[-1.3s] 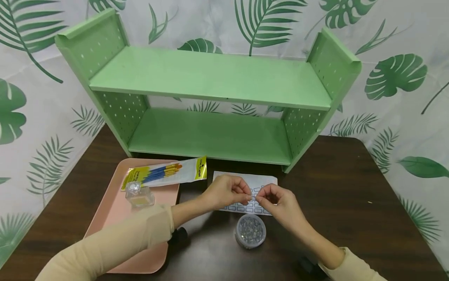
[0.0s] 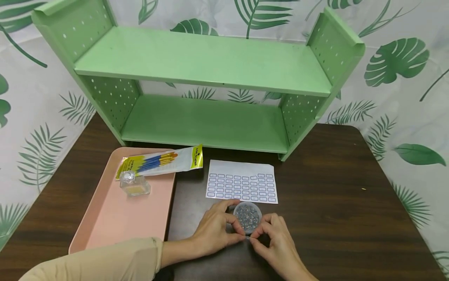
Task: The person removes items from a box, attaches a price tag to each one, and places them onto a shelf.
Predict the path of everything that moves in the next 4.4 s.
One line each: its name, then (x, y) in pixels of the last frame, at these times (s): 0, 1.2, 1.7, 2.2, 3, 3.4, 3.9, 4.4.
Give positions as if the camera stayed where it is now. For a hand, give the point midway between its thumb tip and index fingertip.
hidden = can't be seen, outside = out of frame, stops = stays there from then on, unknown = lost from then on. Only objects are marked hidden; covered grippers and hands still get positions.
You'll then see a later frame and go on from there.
round clear plastic tub of metal tacks: (247, 218) (244, 208) (244, 204) (245, 201) stops
small blue-bordered price sticker: (248, 237) (245, 225) (246, 220) hidden hidden hidden hidden hidden
left hand: (245, 237) (243, 225) (243, 221) (243, 218) (243, 217) stops
right hand: (254, 240) (253, 227) (254, 223) (254, 219) (254, 211) (252, 199) stops

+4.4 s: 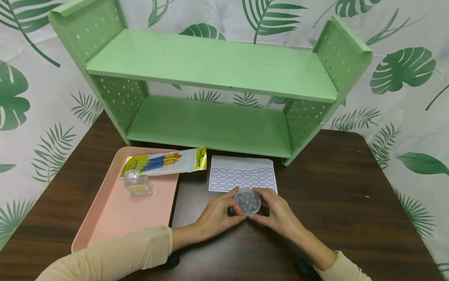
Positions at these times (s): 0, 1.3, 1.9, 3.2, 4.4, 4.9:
round clear plastic tub of metal tacks: (247, 202) (246, 204) (246, 205) (244, 209) (204, 74) (181, 58)
small blue-bordered price sticker: hidden hidden hidden hidden (203, 82) (175, 61)
left hand: (244, 218) (222, 169) (89, 78) (111, 97) stops
right hand: (254, 203) (253, 202) (253, 203) (250, 207) (217, 71) (190, 52)

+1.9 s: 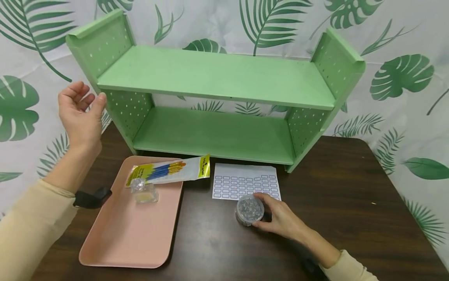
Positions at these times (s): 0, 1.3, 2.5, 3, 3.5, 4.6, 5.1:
round clear plastic tub of metal tacks: (249, 211) (247, 215) (206, 84) (185, 70) (178, 70) stops
small blue-bordered price sticker: hidden hidden (205, 91) (179, 74) (172, 73) stops
left hand: (100, 91) (119, 108) stops
right hand: (256, 209) (254, 213) (217, 81) (192, 65) (186, 64) (182, 64) (188, 59)

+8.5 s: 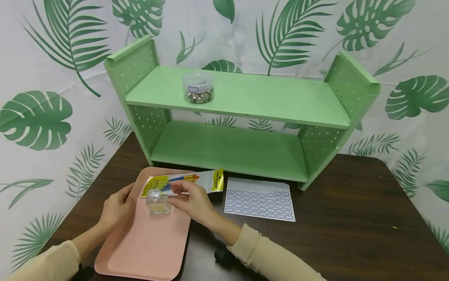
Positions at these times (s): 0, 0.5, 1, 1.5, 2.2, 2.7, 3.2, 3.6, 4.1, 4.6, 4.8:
small glass perfume bottle with silver cap: (159, 202) (158, 202) (158, 202) (158, 200) (223, 203) (257, 223) (266, 235) (269, 234) (272, 231) stops
right hand: (172, 193) (155, 195) (155, 195) (157, 191) (227, 194) (264, 214) (271, 227) (275, 228) (278, 224) (283, 220) (292, 207)

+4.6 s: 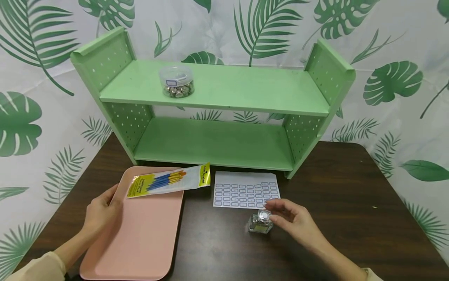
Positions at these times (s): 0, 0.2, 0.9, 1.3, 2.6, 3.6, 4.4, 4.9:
left hand: (121, 189) (122, 189) (120, 186) (120, 186) (122, 171) (250, 181) (239, 177) (237, 177)
right hand: (270, 210) (279, 197) (278, 184) (276, 183) (275, 184) (274, 185) (278, 190) (282, 189)

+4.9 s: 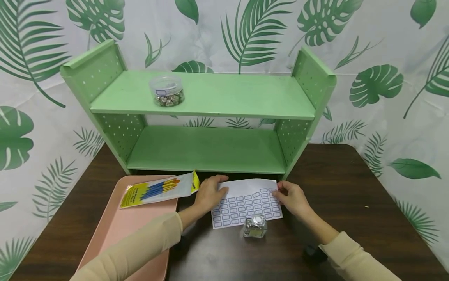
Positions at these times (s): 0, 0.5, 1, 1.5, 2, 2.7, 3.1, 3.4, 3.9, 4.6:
white sheet of price stickers: (245, 202) (245, 194) (241, 193) (234, 197) (233, 196) (229, 201) stops
left hand: (230, 182) (230, 177) (229, 172) (241, 176) (246, 181) (250, 187) (250, 187) (250, 188) stops
right hand: (276, 192) (277, 187) (274, 186) (267, 189) (265, 189) (261, 190) (260, 190) (258, 191) stops

